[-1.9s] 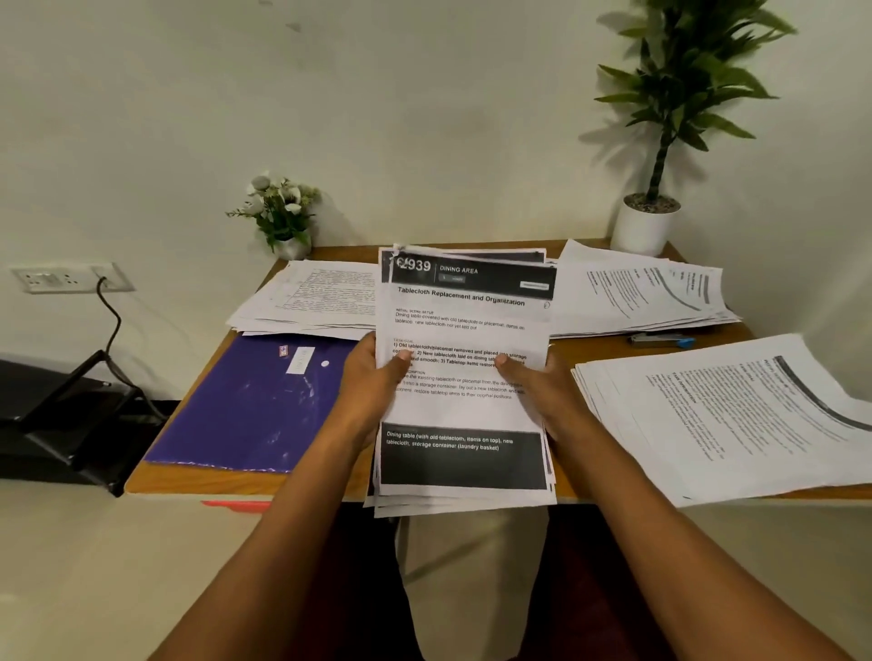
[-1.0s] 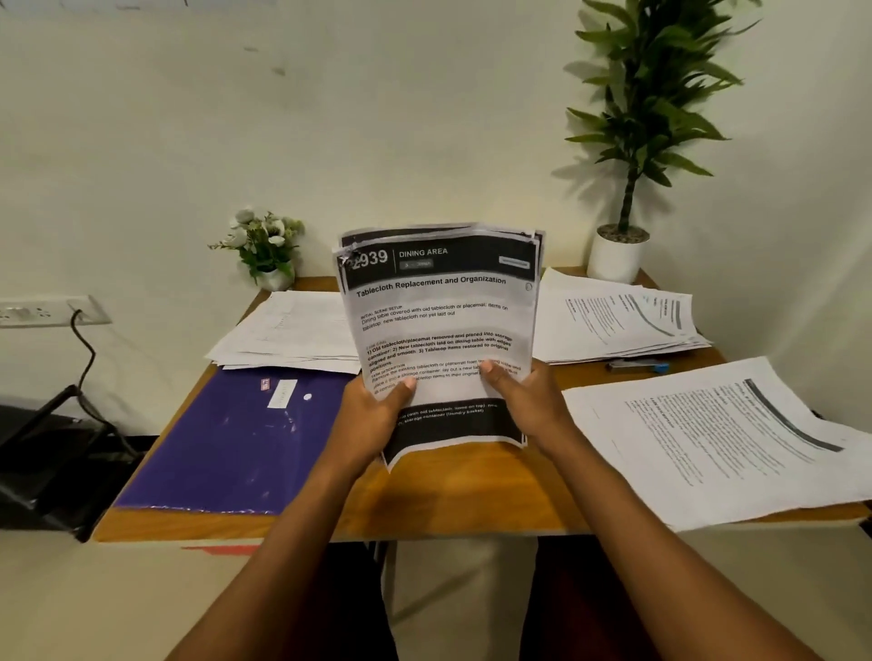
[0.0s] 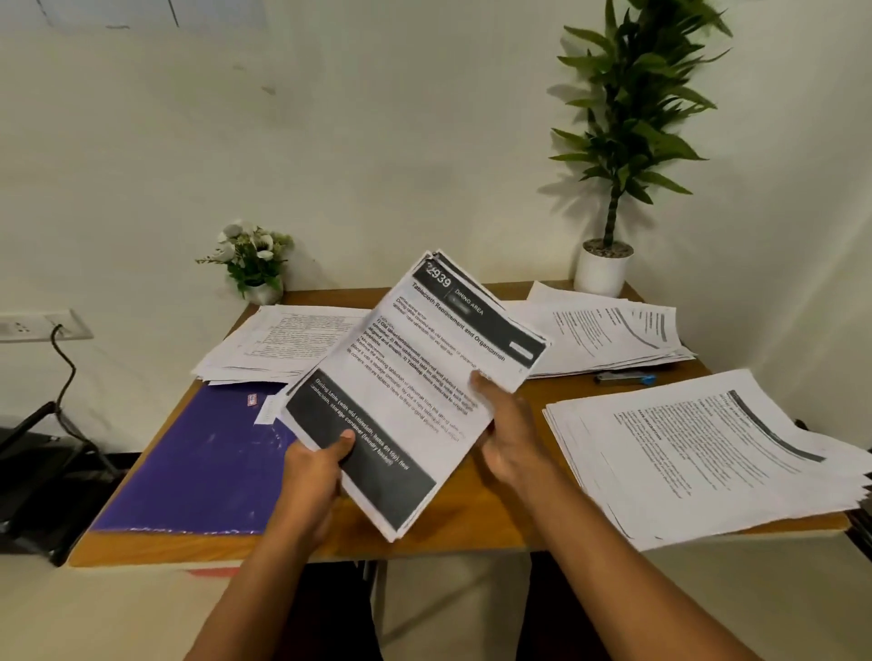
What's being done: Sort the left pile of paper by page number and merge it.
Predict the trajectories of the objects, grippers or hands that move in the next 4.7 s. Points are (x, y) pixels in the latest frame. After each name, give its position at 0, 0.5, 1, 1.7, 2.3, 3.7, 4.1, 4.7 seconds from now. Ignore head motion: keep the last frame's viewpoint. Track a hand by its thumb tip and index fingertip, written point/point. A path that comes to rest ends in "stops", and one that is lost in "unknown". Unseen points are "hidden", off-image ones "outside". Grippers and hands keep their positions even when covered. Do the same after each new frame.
paper stack with dark-banded cover: (413, 393) (306, 448) (228, 465) (209, 451) (225, 442) (216, 439) (216, 461) (216, 461)
pile of table-printed sheets: (283, 343) (283, 343) (283, 343) (283, 343) (283, 343) (293, 331) (328, 373) (399, 457)
left hand: (353, 434)/(350, 427) (259, 466)/(264, 445) (181, 440)/(171, 416) (304, 395)/(308, 386) (316, 402)/(301, 390) (312, 402)/(302, 396) unknown
right hand: (463, 381)/(464, 368) (439, 420)/(430, 408) (329, 464)/(338, 443) (344, 428)/(364, 401) (346, 391)/(339, 343) (389, 356)/(373, 339) unknown

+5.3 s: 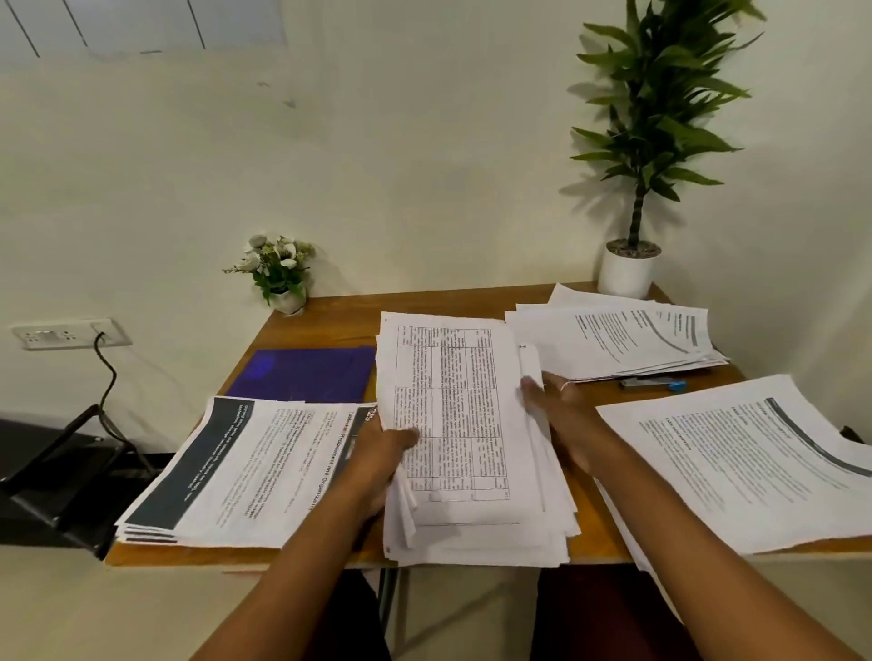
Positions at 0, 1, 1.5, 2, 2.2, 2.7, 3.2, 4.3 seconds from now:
pile of table-printed sheets: (466, 436) (471, 434) (469, 437) (489, 472) (482, 478) (469, 465) stops
table-printed sheet: hidden hidden hidden (497, 406) (469, 424) (350, 485) stops
table-printed sheet: hidden hidden hidden hidden hidden (485, 472) (489, 473) (500, 394)
left hand: (418, 435)/(418, 410) (425, 419)/(406, 400) (421, 407)/(400, 385) (447, 381)/(416, 362) (414, 385)/(410, 371) (321, 445)/(301, 425) (326, 445)/(303, 415) (318, 448)/(299, 418)
right hand: (525, 378)/(522, 379) (512, 400)/(527, 391) (524, 392)/(529, 390) (565, 363)/(568, 357) (532, 377)/(535, 363) (488, 433)/(520, 410) (488, 433)/(532, 395) (555, 352)/(554, 349)

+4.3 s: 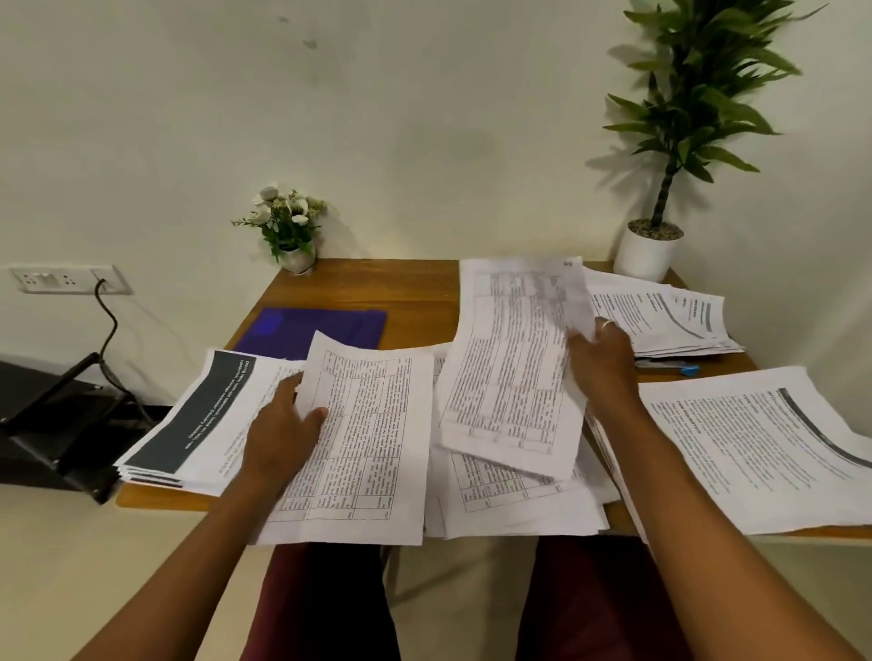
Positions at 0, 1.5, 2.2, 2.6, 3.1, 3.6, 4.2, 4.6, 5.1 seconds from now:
table-printed sheet: (515, 365) (354, 435) (409, 403) (393, 420) (340, 445) (338, 447) (340, 445) (342, 443) (357, 387)
table-printed sheet: hidden (489, 407) (505, 395) hidden hidden hidden hidden hidden hidden
table-printed sheet: hidden hidden hidden (507, 419) (507, 419) (483, 402) (480, 417) (485, 421) (529, 391)
left hand: (328, 407)/(309, 377) (315, 397)/(308, 394) (355, 360)/(353, 361) (347, 361)/(338, 354) (303, 396)/(282, 401) (300, 402)/(276, 376) (292, 403)/(285, 391) (290, 403)/(269, 373) (297, 356)/(309, 362)
right hand: (575, 327)/(573, 324) (528, 379)/(529, 374) (510, 358)/(495, 352) (452, 375)/(442, 366) (504, 389)/(535, 370) (514, 392)/(538, 363) (514, 391)/(526, 389) (519, 385)/(526, 384) (552, 352)/(556, 358)

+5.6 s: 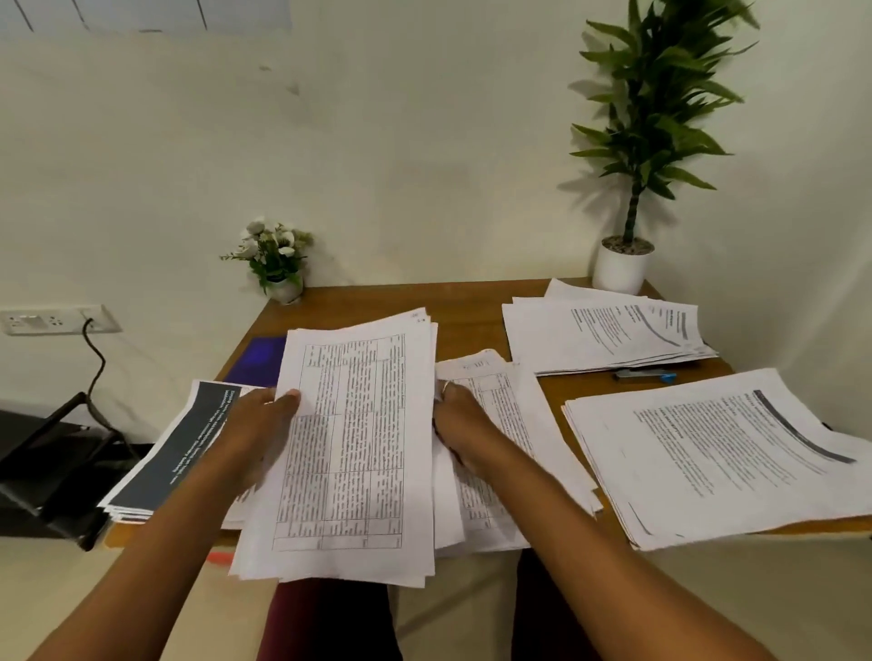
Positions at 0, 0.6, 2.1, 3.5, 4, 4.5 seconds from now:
table-printed sheet: (347, 447) (321, 474) (369, 452) (314, 481) stops
table-printed sheet: (501, 450) (487, 454) (464, 492) hidden hidden hidden
table-printed sheet: hidden hidden (513, 427) (472, 440) (477, 440) (464, 420)
left hand: (299, 386)/(306, 402) (274, 425)/(262, 409) (319, 392)/(323, 402) (269, 423)/(261, 431) stops
right hand: (409, 389)/(404, 395) (501, 407)/(532, 388) (421, 384)/(423, 400) (487, 403)/(531, 378) (491, 407)/(528, 383) (501, 395)/(504, 381)

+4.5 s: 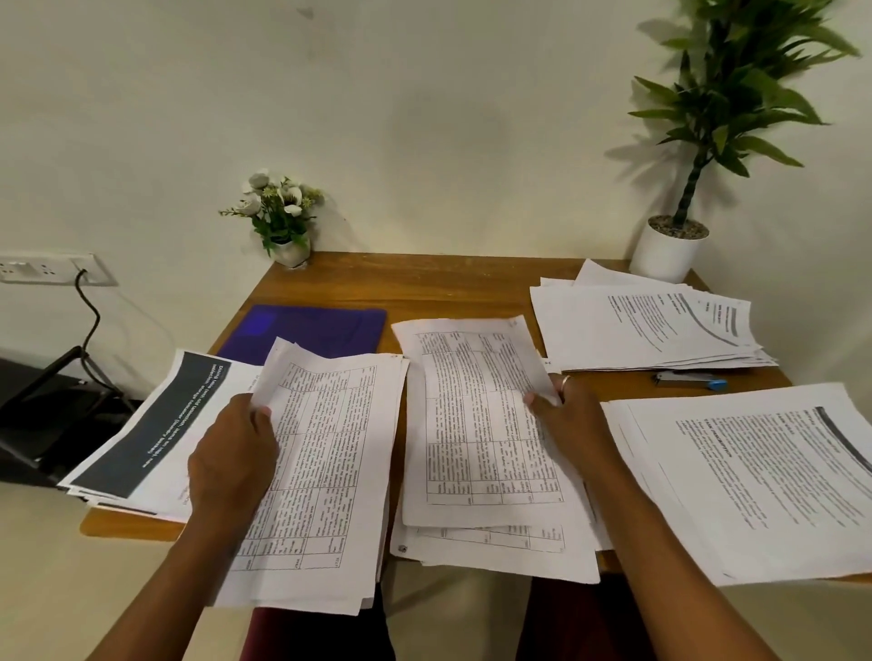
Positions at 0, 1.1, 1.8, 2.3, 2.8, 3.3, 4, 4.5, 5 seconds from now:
table-printed sheet: (311, 473) (319, 474) (311, 471) (307, 472) (314, 472) (318, 476) (311, 477) (306, 478) (278, 467)
table-printed sheet: (484, 420) (492, 415) (492, 412) (490, 412) (492, 411) (495, 403) (494, 408) (494, 406) (465, 390)
left hand: (265, 405)/(256, 412) (265, 406)/(256, 415) (244, 403)/(244, 409) (243, 401)/(239, 406) (249, 404)/(241, 407) (257, 404)/(250, 407) (256, 401)/(247, 404) (252, 401)/(246, 405) (226, 404)/(223, 396)
right hand: (526, 393)/(529, 377) (534, 388)/(529, 385) (535, 387)/(535, 391) (534, 388)/(535, 395) (536, 386)/(534, 390) (537, 389)/(533, 379) (537, 388)/(534, 379) (535, 390)/(530, 383) (506, 372)/(506, 363)

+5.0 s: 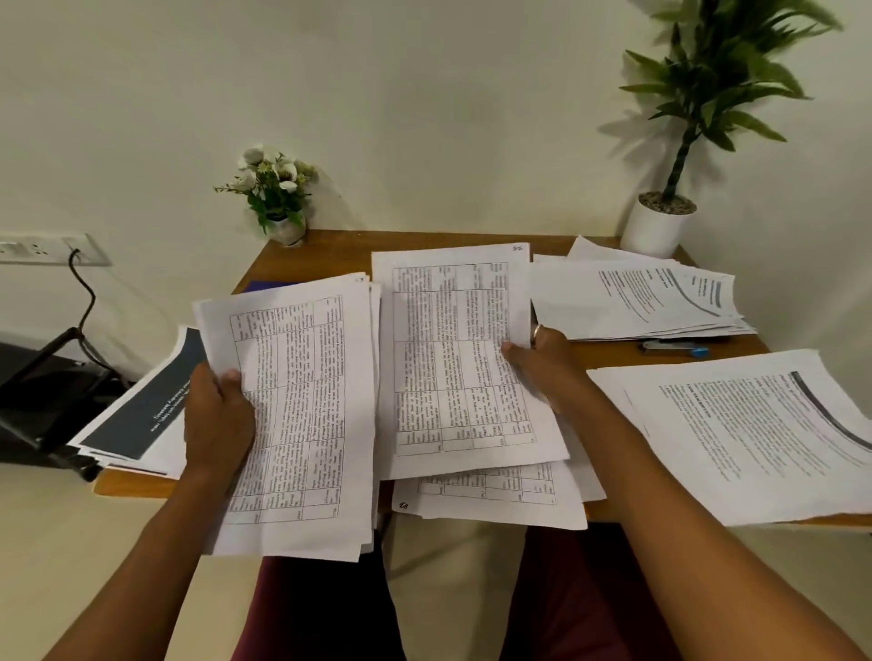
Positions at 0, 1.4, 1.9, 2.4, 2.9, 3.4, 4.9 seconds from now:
pile of table-printed sheets: (497, 491) (497, 491) (497, 491) (497, 491) (497, 491) (526, 420) (441, 408)
table-printed sheet: (289, 416) (318, 434) (309, 423) (255, 409) stops
table-printed sheet: (461, 357) (411, 459) (412, 464) hidden hidden hidden hidden
table-printed sheet: hidden (512, 421) (516, 419) (523, 400) (416, 412) (409, 416) (345, 449)
left hand: (231, 371)/(228, 365) (291, 372)/(257, 371) (294, 365)/(271, 369) (355, 339)/(341, 327) (366, 367)/(362, 354) (360, 374)/(358, 359) (343, 366)/(356, 375)
right hand: (500, 340)/(500, 333) (530, 365)/(581, 335) (535, 367)/(569, 326) (570, 325)/(569, 318) (510, 351)/(527, 360) (501, 377)/(539, 354) (481, 353)/(491, 345)

